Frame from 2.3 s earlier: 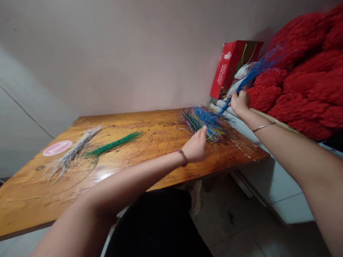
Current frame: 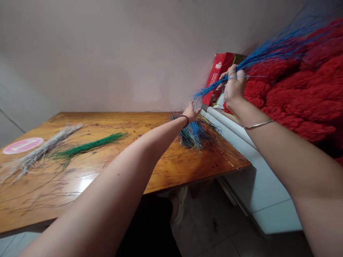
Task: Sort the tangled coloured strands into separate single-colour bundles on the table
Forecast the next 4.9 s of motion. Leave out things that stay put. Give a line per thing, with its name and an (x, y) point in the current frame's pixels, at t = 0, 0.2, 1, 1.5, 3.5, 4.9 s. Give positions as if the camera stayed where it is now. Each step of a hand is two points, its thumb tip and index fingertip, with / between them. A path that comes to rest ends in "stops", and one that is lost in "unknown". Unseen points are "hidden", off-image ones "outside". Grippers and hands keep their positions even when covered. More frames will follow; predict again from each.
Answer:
bundle of blue strands: (241, 66) (243, 71) (257, 61) (231, 78) hidden (185, 122)
right hand: (235, 63)/(228, 73) (235, 70)/(230, 78) (250, 58)/(243, 68) (219, 77)/(218, 91) unknown

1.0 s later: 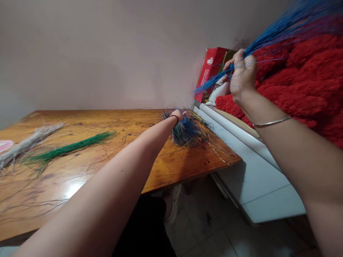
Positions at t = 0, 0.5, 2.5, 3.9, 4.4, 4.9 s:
bundle of blue strands: (247, 53) (221, 72) hidden (176, 119) (165, 118) (161, 121)
left hand: (187, 113)/(182, 117) (180, 109)/(174, 113) outside (37, 183)/(23, 193) (70, 170)/(46, 174) (124, 123)/(126, 123)
right hand: (239, 50)/(233, 61) (209, 71)/(208, 85) unknown

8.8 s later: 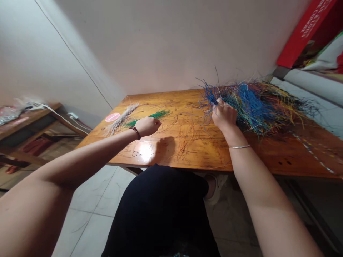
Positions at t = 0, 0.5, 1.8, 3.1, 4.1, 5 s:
bundle of blue strands: (214, 101) (213, 101) (210, 102) (208, 103) (213, 102) (242, 90)
left hand: (160, 123)/(156, 129) (162, 132)/(158, 134) (204, 119)/(201, 106) (236, 131)/(241, 132) (108, 137)/(104, 137) (118, 142)/(115, 142)
right hand: (214, 106)/(216, 104) (214, 106)/(216, 105) (214, 107)/(214, 105) (210, 110)/(206, 108) (213, 106)/(216, 104) (234, 93)/(230, 102)

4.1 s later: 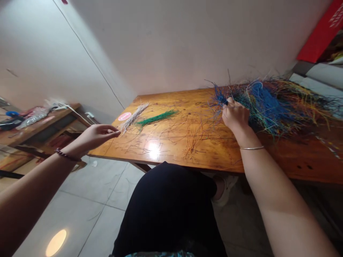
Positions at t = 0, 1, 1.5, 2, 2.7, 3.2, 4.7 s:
bundle of blue strands: (224, 101) (256, 88) (255, 89) (254, 88) (251, 90) (255, 90) (234, 84)
left hand: (122, 135)/(119, 134) (131, 139)/(128, 139) (132, 139)/(128, 140) unknown
right hand: (224, 105)/(226, 103) (247, 92)/(242, 101) (248, 91)/(242, 100) (245, 92)/(241, 102) (241, 94)/(239, 102) (244, 93)/(241, 100) (236, 97)/(235, 96)

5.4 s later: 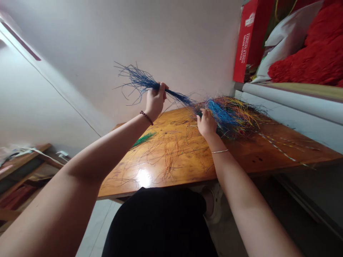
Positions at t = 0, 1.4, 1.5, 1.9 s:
bundle of blue strands: (159, 88) (130, 101) (130, 109) (132, 128)
left hand: (166, 83)/(167, 91) (135, 94)/(140, 102) (133, 101)/(139, 108) (131, 122)/(138, 126)
right hand: (199, 117)/(201, 111) (202, 114)/(199, 115) (200, 113)/(197, 114) (172, 133)/(167, 127)

